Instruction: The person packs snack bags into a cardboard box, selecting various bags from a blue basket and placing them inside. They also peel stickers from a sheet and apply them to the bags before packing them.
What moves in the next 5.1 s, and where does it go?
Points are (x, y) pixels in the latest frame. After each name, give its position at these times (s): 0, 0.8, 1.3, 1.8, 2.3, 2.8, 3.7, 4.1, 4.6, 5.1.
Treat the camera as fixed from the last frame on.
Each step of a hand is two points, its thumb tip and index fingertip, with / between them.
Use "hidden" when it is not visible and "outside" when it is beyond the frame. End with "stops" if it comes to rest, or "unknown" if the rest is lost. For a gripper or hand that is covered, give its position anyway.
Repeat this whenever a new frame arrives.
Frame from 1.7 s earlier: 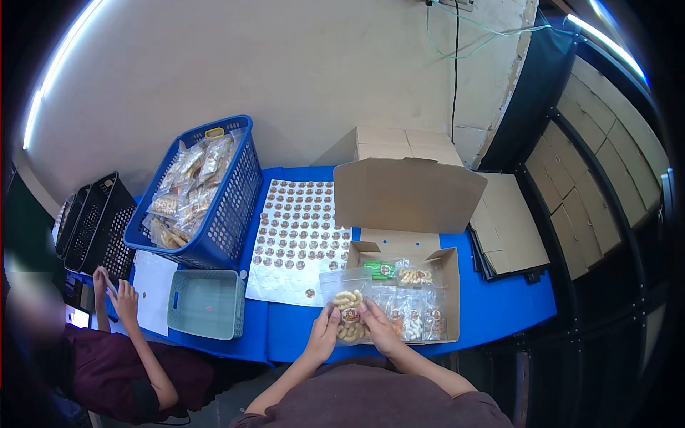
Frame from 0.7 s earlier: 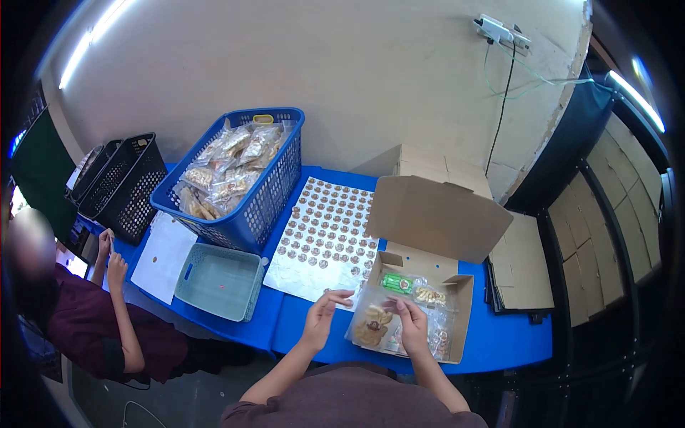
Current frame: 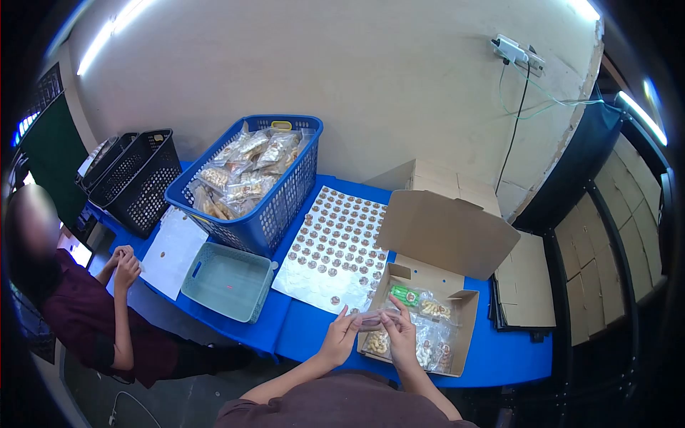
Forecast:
clear bag of tan snacks: (371, 319) (370, 343) (383, 331) (454, 297) (403, 299) stops
clear bag of white oblong candies: hidden hidden hidden hidden hidden hidden (261, 142) (330, 151) (414, 303) (384, 314)
left hand: (362, 319)/(372, 314) (365, 326)/(372, 318) (378, 333)/(379, 319) (374, 334)/(379, 318) (328, 286)/(338, 271) (279, 177)/(283, 175) (276, 158)/(272, 140) (326, 198)/(327, 170) (372, 333)/(381, 314) (375, 316)/(379, 308)
right hand: (383, 319)/(380, 309) (379, 323)/(377, 315) (393, 323)/(392, 310) (472, 302)/(469, 297) (418, 306)/(428, 301) (447, 311)/(465, 291) (463, 311)/(485, 296) (455, 292)/(462, 283) (418, 307)/(421, 297) (382, 321)/(384, 307)

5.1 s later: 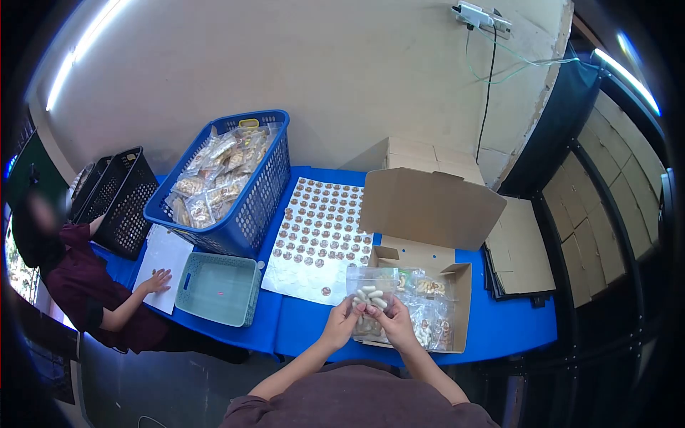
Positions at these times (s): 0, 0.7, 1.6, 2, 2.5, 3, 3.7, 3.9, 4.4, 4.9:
clear bag of white oblong candies: (371, 301) (385, 304) (391, 302) (383, 311) (405, 291) (384, 304) (393, 291) (389, 296) (393, 305) (396, 300)
left hand: (363, 304)/(367, 295) (384, 318)/(382, 307) (389, 328)/(386, 307) (378, 309)/(376, 300) (364, 288)/(372, 273) (388, 307)/(388, 301) (395, 327)/(392, 287) (397, 334)/(391, 297) (377, 306)/(384, 297) (391, 310)/(386, 287)
right hand: (370, 309)/(371, 294) (389, 310)/(382, 300) (397, 301)/(391, 295) (392, 307)/(387, 305) (426, 291)/(416, 280) (387, 306)/(389, 291) (392, 307)/(391, 287) (393, 308)/(394, 292) (409, 300)/(398, 299) (394, 293)/(397, 280)

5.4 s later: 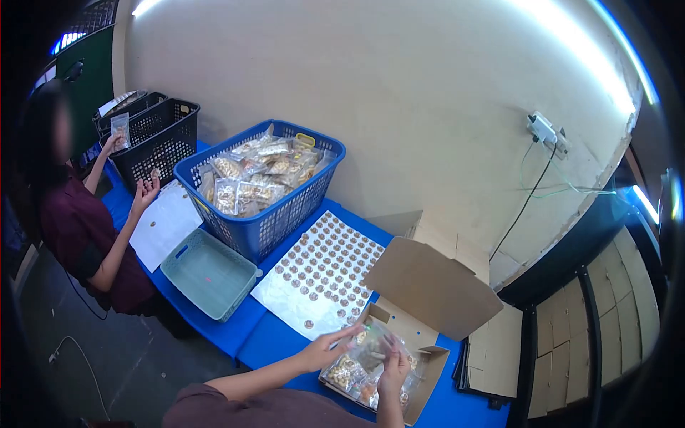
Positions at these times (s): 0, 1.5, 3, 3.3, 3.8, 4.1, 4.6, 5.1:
clear bag of white oblong candies: (377, 347) (425, 367) (408, 359) stops
left hand: (354, 346)/(358, 326) (346, 349)/(351, 332) (271, 242)/(273, 227) (247, 202)/(246, 191) (224, 200)/(221, 189) (227, 192)/(223, 184) (224, 175)/(222, 167) (232, 155)/(234, 151)
right hand: (397, 347)/(389, 337) (442, 374)/(440, 369) (417, 361)/(417, 361) (438, 368)/(454, 362) (437, 392)/(451, 381) (435, 398)/(447, 388) (433, 388)/(437, 381) (428, 383)/(429, 373)

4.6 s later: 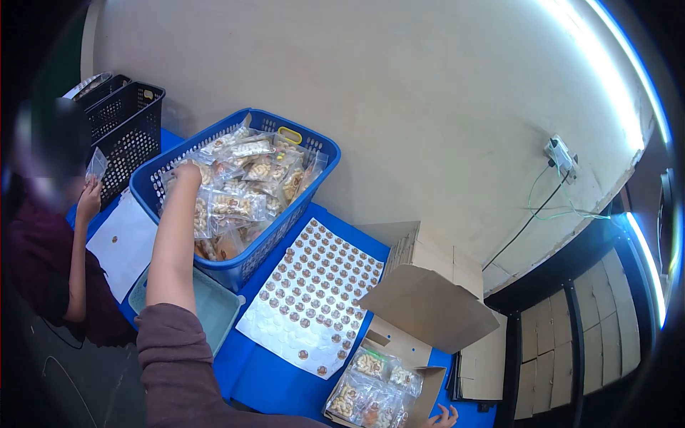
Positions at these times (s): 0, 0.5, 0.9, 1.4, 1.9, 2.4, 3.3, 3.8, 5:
clear bag of small cream snacks: hidden (199, 164) (261, 189) (348, 391) (343, 403) (358, 392) (354, 397) stops
clear bag of colorful candies: hidden hidden hidden hidden hidden hidden hidden (286, 154) (323, 362)
clear bag of small white snacks: (200, 217) (200, 217) (200, 217) (200, 217) (200, 217) (200, 217) (194, 207) (205, 207) (215, 215)
left hand: (192, 183)/(190, 171) (202, 158)/(204, 153) (242, 159)/(251, 140) (353, 404)/(367, 403) (320, 382)/(325, 384) (310, 395)/(317, 383) (209, 219)/(200, 202) (208, 221)/(205, 215) (323, 371)/(324, 360)
right hand: (439, 414)/(443, 407) (436, 412)/(437, 403) (446, 417)/(448, 408) (404, 405)/(422, 387) (330, 415)/(343, 391) (363, 404)/(391, 383) (285, 227)/(286, 209) (285, 178)/(281, 170) (343, 375)/(359, 351)

